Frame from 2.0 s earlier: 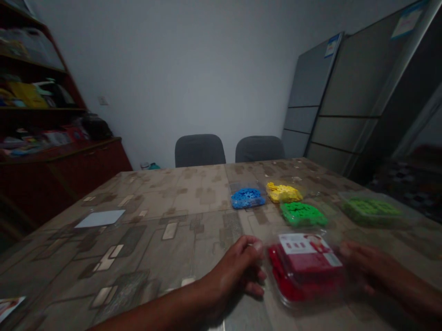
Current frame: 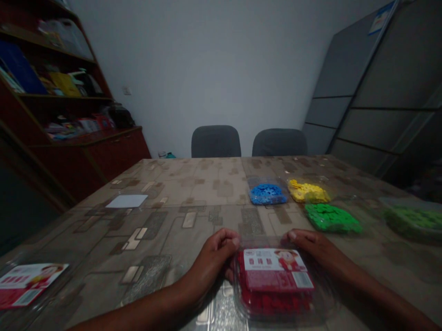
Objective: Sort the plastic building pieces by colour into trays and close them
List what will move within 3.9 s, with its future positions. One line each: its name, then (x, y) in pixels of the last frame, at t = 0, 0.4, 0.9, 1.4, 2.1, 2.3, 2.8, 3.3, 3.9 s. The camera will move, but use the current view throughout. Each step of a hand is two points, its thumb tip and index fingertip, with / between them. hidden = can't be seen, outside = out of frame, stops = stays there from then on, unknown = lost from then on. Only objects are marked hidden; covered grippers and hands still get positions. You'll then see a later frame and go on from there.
left hand: (242, 238)/(238, 243) (244, 241)/(241, 241) (245, 239)/(241, 246) (244, 238)/(240, 243) (248, 286)/(234, 235) stops
right hand: (286, 233)/(285, 249) (287, 233)/(282, 244) (286, 229)/(284, 247) (286, 232)/(283, 244) (312, 263)/(295, 252) (313, 276)/(298, 259) (322, 283)/(305, 264) (323, 287)/(308, 264) (320, 292)/(306, 261)

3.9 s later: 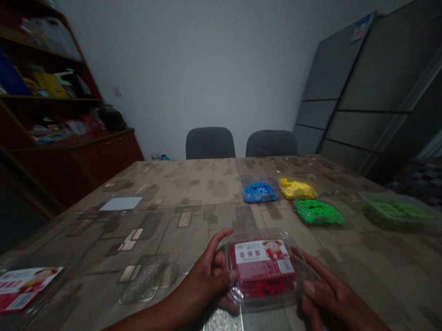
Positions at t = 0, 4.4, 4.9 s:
clear lid with red and white label: (22, 289) (25, 283) (14, 281)
left hand: (241, 272)/(229, 232) (61, 252)/(64, 253) (39, 246)/(44, 247)

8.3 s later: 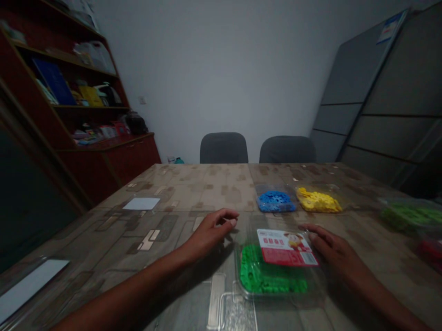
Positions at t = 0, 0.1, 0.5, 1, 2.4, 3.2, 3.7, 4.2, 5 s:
clear tray of green pieces: (275, 273) (273, 273) (270, 273) (271, 271) (262, 266) (261, 266) (261, 266) (260, 266) (270, 273)
clear lid with red and white label: (285, 250) (284, 250) (279, 261) (275, 259) (262, 255) (261, 254) (261, 253) (260, 253) (269, 260)
left hand: (241, 223)/(240, 219) (237, 228)/(238, 229) (243, 243)/(243, 242) (241, 241)/(241, 241) (232, 239)/(236, 238) (235, 240)/(236, 239) (235, 241)/(236, 238) (235, 241)/(234, 239) (242, 248)/(240, 243)
right hand: (308, 232)/(298, 228) (305, 232)/(296, 228) (301, 236)/(294, 232) (296, 233)/(287, 227) (296, 262)/(286, 242) (297, 259)/(287, 240) (297, 259)/(282, 239) (297, 255)/(279, 238) (281, 224)/(277, 229)

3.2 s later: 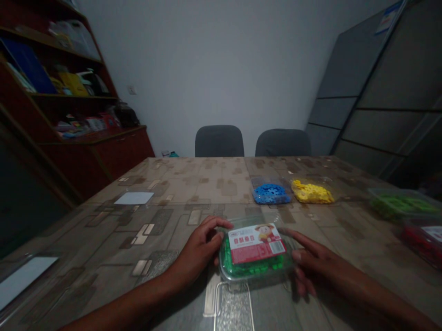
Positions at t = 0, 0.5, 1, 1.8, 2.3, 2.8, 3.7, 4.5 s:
clear tray of green pieces: (256, 257) (255, 256) (254, 254) (264, 261) (265, 263) (265, 263) (269, 268) (269, 268)
clear lid with red and white label: (256, 245) (256, 244) (255, 243) (263, 249) (266, 251) (266, 251) (270, 257) (270, 256)
left hand: (230, 232)/(232, 231) (230, 233)/(231, 230) (230, 233)/(230, 231) (238, 240)/(236, 234) stops
right hand: (291, 248)/(281, 230) (291, 248)/(277, 229) (291, 244)/(274, 228) (276, 216)/(272, 220) (274, 215)/(274, 223) (273, 214)/(276, 223) (297, 237)/(286, 231) (299, 240)/(296, 245)

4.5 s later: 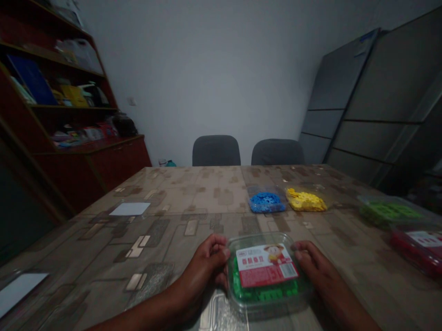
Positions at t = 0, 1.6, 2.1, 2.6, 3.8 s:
clear tray of green pieces: (267, 279) hidden hidden (361, 240) (321, 237)
clear lid with red and white label: (267, 267) hidden hidden (361, 229) (354, 229)
left hand: (234, 249)/(227, 249) (240, 260)/(238, 247) (240, 261)/(237, 248) (239, 263)/(238, 248) (142, 232)/(155, 226)

